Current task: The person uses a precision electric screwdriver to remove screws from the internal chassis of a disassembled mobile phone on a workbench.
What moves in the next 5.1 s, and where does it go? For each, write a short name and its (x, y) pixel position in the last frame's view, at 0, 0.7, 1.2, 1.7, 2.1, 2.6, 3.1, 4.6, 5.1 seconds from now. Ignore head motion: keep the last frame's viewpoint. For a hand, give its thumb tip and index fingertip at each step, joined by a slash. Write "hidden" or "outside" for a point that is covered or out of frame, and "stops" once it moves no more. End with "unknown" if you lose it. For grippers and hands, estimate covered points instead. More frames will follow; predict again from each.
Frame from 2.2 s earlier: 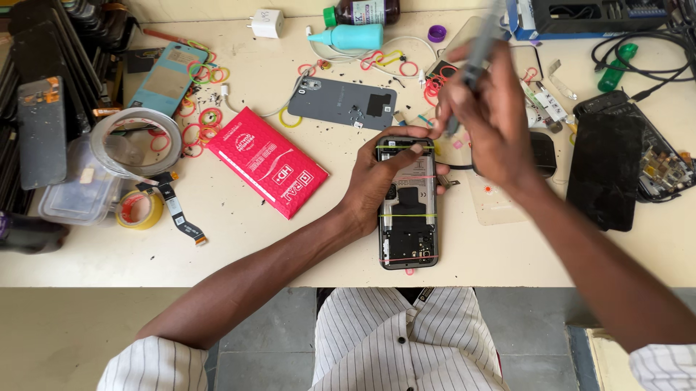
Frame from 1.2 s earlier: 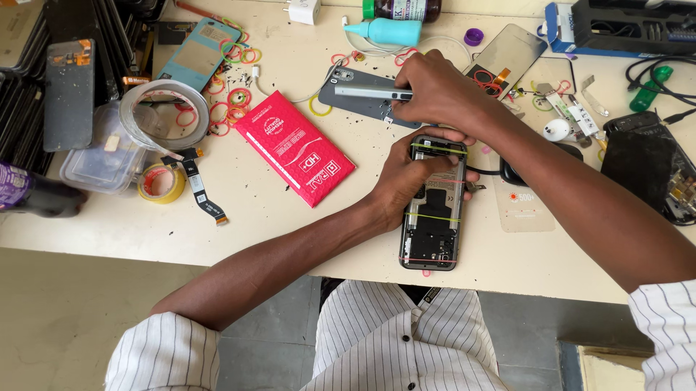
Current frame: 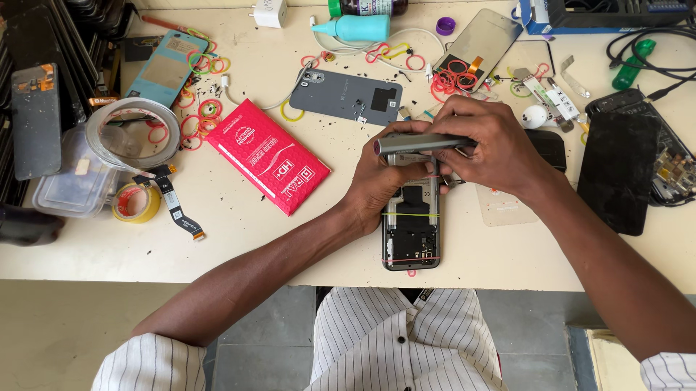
grey electric screwdriver: (426, 143) (464, 63) (528, 65) (538, 68) (494, 60) (426, 128) (420, 129) (478, 65) (535, 70)
left hand: (436, 170)/(428, 130) (428, 148)/(428, 134) (430, 153)/(427, 136) (422, 151)/(427, 133) (416, 152)/(426, 132) (408, 151)/(426, 132) (408, 158)/(423, 120) (423, 148)/(421, 126) (425, 150)/(421, 128)
right hand: (439, 154)/(428, 134) (460, 115)/(446, 83) (472, 103)/(485, 89) (479, 102)/(493, 85) (470, 101)/(475, 91) (435, 149)/(440, 142) (439, 151)/(442, 134) (470, 98)/(459, 84) (478, 101)/(491, 90)

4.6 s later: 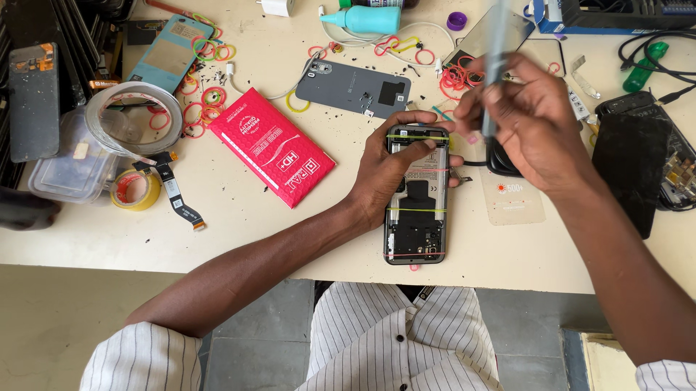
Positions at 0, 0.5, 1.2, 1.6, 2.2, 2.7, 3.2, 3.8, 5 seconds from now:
grey electric screwdriver: (495, 60) (555, 66) (557, 72) (548, 85) (536, 87) (540, 84) (538, 87) (534, 88) (406, 58)
right hand: (485, 94)/(474, 79) (495, 97)/(508, 86) (472, 111)/(494, 98) (460, 127)/(484, 109) (460, 124)/(479, 105) (461, 124)/(480, 104) (458, 129)/(478, 107) (455, 129)/(476, 108) (421, 93)/(415, 76)

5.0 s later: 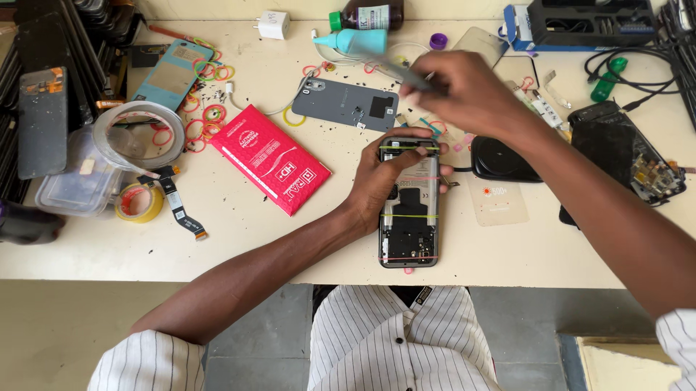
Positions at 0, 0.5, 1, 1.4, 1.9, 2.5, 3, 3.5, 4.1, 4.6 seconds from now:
grey electric screwdriver: (397, 71) (353, 96) (350, 90) (400, 61) (460, 95) (460, 108) (446, 114) (469, 88) (485, 90) (522, 71)
black rounded case: (506, 161) (506, 161) (506, 161) (506, 161) (506, 161) (506, 161) (506, 161) (506, 161) (529, 161) (558, 147)
left hand: (424, 154)/(430, 134) (427, 153)/(431, 134) (429, 161)/(432, 133) (418, 147)/(426, 119) (413, 137)/(427, 114) (417, 133)/(429, 113) (418, 139)/(430, 121) (413, 140)/(431, 122) (409, 139)/(428, 121) (371, 112)/(424, 116)
right hand: (412, 101)/(406, 86) (375, 109)/(374, 95) (374, 112)/(381, 97) (408, 96)/(417, 98) (446, 132)/(444, 121) (444, 139)/(444, 129) (439, 147)/(438, 132) (460, 128)/(453, 113) (476, 113)/(460, 102) (493, 92)/(499, 70)

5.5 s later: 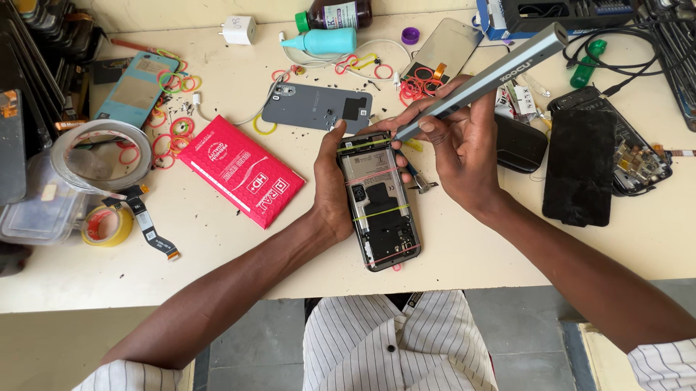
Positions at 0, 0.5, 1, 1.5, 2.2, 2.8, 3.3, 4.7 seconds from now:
grey electric screwdriver: (482, 85) (480, 88) (477, 91) (477, 87) (471, 89) (400, 59) (318, 98) (325, 127)
left hand: (339, 120)/(392, 128) (340, 122)/(392, 130) (340, 121)/(395, 130) (344, 121)/(398, 131) (344, 122)/(393, 135) (373, 147)/(405, 150) (390, 163)/(391, 145) (394, 166)/(390, 148)
right hand: (425, 117)/(444, 102) (422, 119)/(442, 103) (423, 123)/(440, 106) (424, 121)/(441, 105) (418, 122)/(433, 108) (392, 84)/(394, 70) (341, 118)/(340, 107) (344, 136)/(340, 119)

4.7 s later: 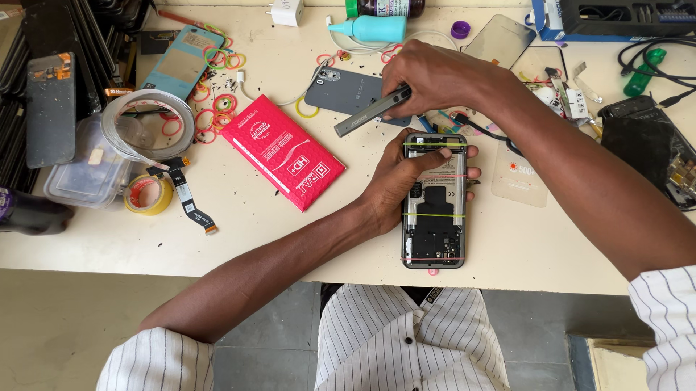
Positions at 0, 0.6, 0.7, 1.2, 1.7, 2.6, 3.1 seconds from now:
grey electric screwdriver: (373, 111) (376, 96) (382, 85) (440, 113) (441, 119) (446, 89) (442, 93)
left hand: (449, 155)/(443, 137) (450, 155)/(447, 133) (450, 157)/(445, 135) (452, 170)/(441, 129) (457, 169)/(443, 123) (454, 166)/(441, 123) (452, 159)/(444, 124)
right hand: (393, 121)/(389, 104) (400, 109)/(409, 100) (404, 101)/(412, 91) (431, 137)/(439, 126) (433, 138)/(434, 121) (435, 136)/(433, 127) (436, 138)/(428, 123)

